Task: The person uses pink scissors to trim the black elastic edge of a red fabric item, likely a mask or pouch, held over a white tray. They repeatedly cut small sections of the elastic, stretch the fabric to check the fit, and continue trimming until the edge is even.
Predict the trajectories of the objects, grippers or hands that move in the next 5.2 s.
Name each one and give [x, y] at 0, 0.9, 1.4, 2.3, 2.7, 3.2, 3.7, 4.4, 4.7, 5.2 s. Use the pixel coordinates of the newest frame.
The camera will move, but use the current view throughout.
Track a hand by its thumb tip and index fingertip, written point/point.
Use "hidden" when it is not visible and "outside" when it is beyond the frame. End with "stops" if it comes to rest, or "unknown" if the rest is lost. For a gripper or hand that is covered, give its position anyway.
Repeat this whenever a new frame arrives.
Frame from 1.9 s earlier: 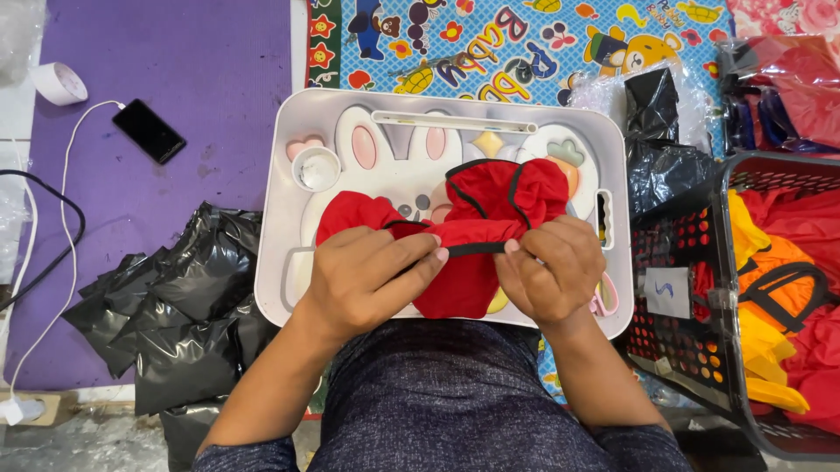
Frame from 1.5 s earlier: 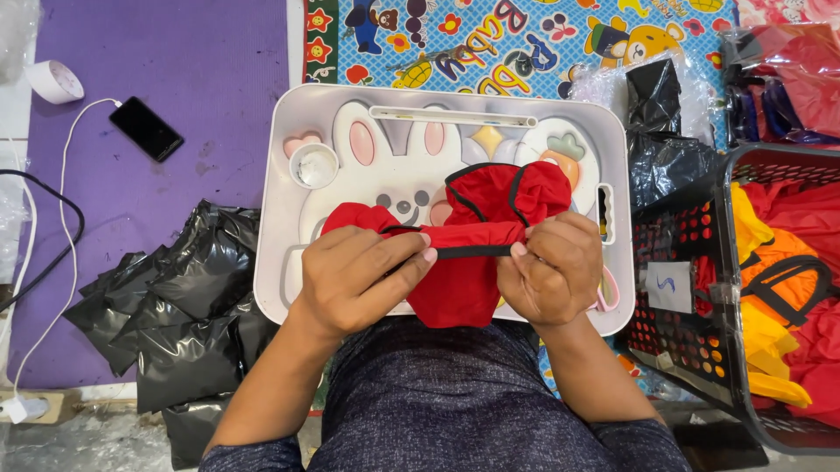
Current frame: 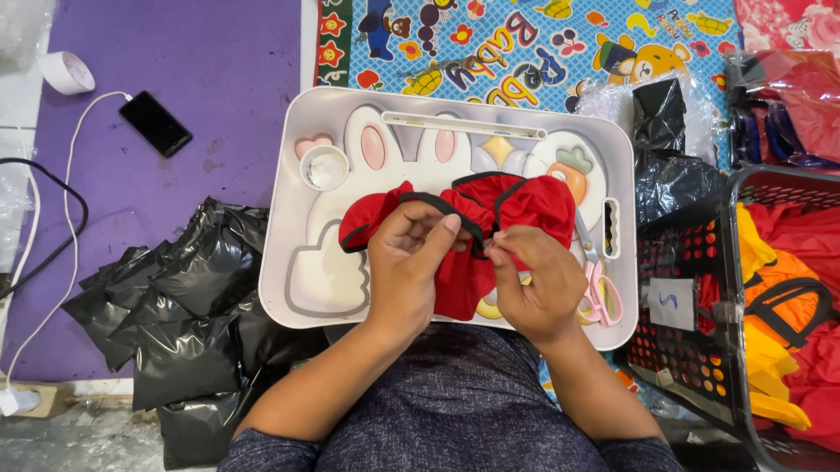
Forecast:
red fabric garment with black trim: [466, 236] [471, 240] [476, 239] [468, 244] [472, 246] [468, 260] [464, 263] stops
pink-handled scissors: [592, 262] [592, 262] [592, 262] [600, 259] [645, 258] [558, 257] [562, 253] [567, 253] [565, 254] [591, 251]
left hand: [458, 219]/[452, 215] [465, 225]/[458, 223] [466, 221]/[451, 211] [443, 221]/[430, 181] [450, 223]/[444, 181] [455, 232]/[451, 188] [452, 236]/[451, 192] [454, 236]/[455, 190] [450, 237]/[455, 191] [449, 230]/[448, 183]
right hand: [489, 247]/[495, 240] [499, 216]/[496, 217] [497, 229]/[500, 228] [597, 304]/[619, 297] [612, 311]/[635, 280] [582, 304]/[593, 276] [592, 291]/[604, 269] [598, 300]/[609, 277] [596, 294]/[609, 270] [611, 301]/[623, 277]

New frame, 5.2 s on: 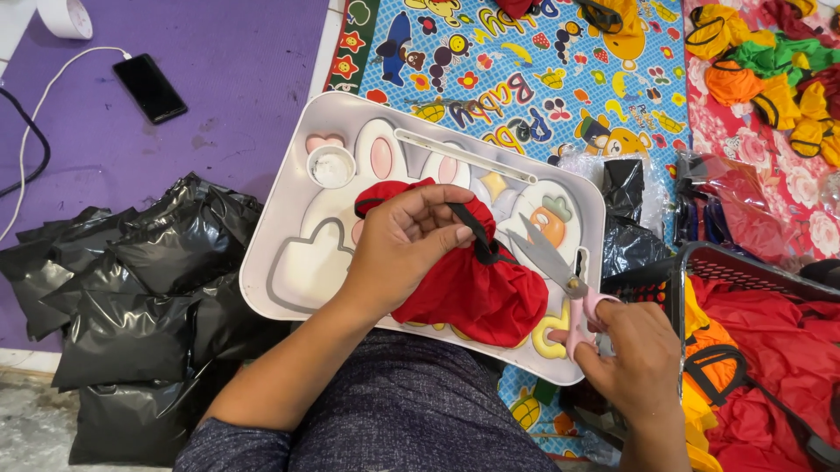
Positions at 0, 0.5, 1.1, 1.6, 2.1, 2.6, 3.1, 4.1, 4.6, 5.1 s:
pink-handled scissors: [572, 285] [556, 277] [553, 278] [548, 276] [553, 276] [546, 281] [545, 276] [544, 282] stops
left hand: [463, 239]/[469, 197] [467, 239]/[473, 197] [464, 238]/[470, 201] [462, 236]/[468, 202] [460, 235]/[465, 201] [456, 228]/[453, 199] [456, 228]/[447, 206] [444, 227]/[442, 205] [439, 227]/[443, 204] [440, 225]/[449, 206]
right hand: [578, 334]/[592, 313] [567, 321]/[588, 301] [564, 330]/[584, 310] [563, 323]/[578, 303] [566, 327]/[580, 309] [553, 330]/[571, 314] [553, 319]/[574, 304] [552, 337]/[567, 310] [558, 317]/[574, 307] [555, 326]/[576, 309]

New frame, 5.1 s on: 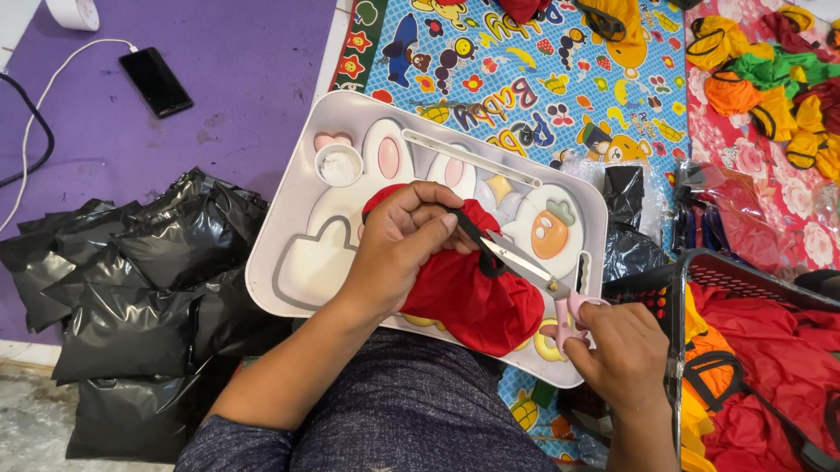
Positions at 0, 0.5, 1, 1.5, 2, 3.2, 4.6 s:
red fabric garment with black trim: [462, 278] [460, 281] [461, 278] [471, 277] [472, 283] [474, 302] [481, 294]
pink-handled scissors: [553, 286] [554, 285] [572, 282] [557, 274] [577, 277] [628, 271] [628, 271]
left hand: [448, 222]/[458, 203] [447, 222]/[455, 202] [450, 224]/[451, 196] [453, 232]/[452, 210] [465, 230]/[465, 225] [441, 270]/[445, 280] [493, 255]/[486, 230]
right hand: [558, 327]/[579, 311] [565, 327]/[586, 308] [577, 323]/[598, 314] [578, 314]/[590, 301] [574, 325]/[588, 314] [514, 277]/[505, 277] [509, 238]/[506, 242]

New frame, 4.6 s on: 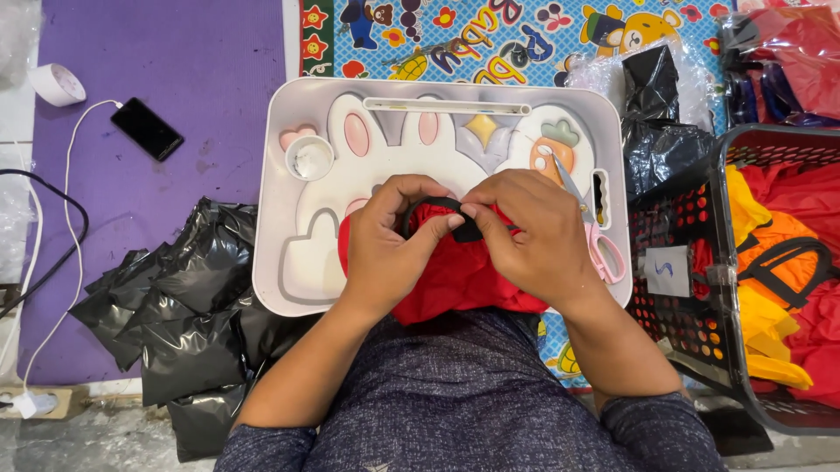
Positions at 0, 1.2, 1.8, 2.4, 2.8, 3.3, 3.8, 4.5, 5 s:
red fabric garment with black trim: [453, 266] [458, 263] [433, 253] [430, 256] [428, 260] [422, 273] [439, 241] [428, 258] [423, 247]
left hand: [462, 219]/[447, 194] [457, 226]/[450, 203] [380, 234]/[380, 252] [361, 214]/[364, 212] [345, 223]/[353, 245] [404, 246]/[421, 246] [330, 220]/[343, 208] [268, 240]/[290, 246] [284, 245]/[285, 266]
right hand: [465, 200]/[463, 204] [472, 214]/[472, 208] [507, 219]/[515, 236] [485, 213]/[484, 204] [509, 192]/[500, 201] [425, 240]/[417, 208] [519, 165]/[511, 172] [540, 169]/[535, 182] [566, 183]/[563, 196]

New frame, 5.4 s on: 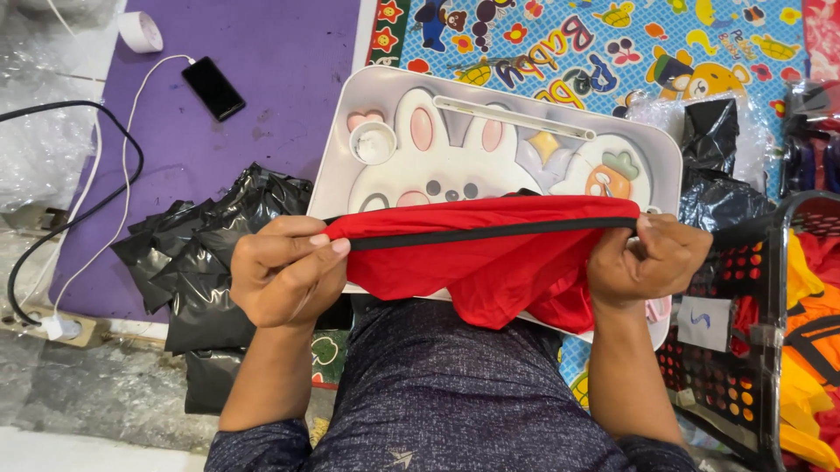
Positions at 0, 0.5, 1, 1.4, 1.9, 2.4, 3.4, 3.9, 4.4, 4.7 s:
left hand: [342, 224]/[334, 250] [367, 225]/[368, 227] [402, 220]/[415, 236] [398, 201]/[382, 236] [393, 198]/[388, 215] [432, 202]/[433, 200] [465, 222]/[467, 240] [436, 204]/[408, 244] [397, 216]/[405, 230] [411, 230]/[418, 231]
right hand: [642, 217]/[642, 229] [578, 205]/[567, 215] [523, 194]/[514, 155] [589, 190]/[573, 203] [638, 204]/[626, 213] [583, 207]/[581, 214] [575, 216]/[572, 189] [595, 217]/[591, 223] [595, 207]/[597, 203] [589, 204]/[588, 213]

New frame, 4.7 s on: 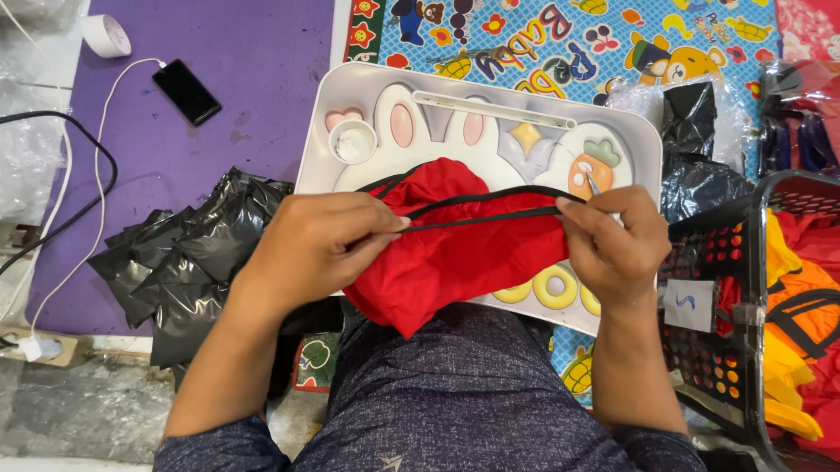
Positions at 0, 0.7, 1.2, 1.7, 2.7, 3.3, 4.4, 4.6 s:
red fabric garment with black trim: [446, 246] [438, 237] [437, 252] [440, 262] [462, 235] [463, 249] [463, 241] [463, 258]
left hand: [387, 231]/[394, 232] [361, 214]/[352, 231] [380, 208]/[390, 238] [445, 238]/[474, 211] [480, 235]/[468, 203] [457, 220]/[470, 220] [455, 239]/[455, 253] [460, 243]/[452, 216]
right hand: [564, 195]/[564, 204] [620, 218]/[623, 240] [601, 198]/[588, 216] [478, 247]/[481, 220] [513, 224]/[519, 224] [498, 228]/[495, 228] [514, 240]/[515, 246] [503, 233]/[497, 236]

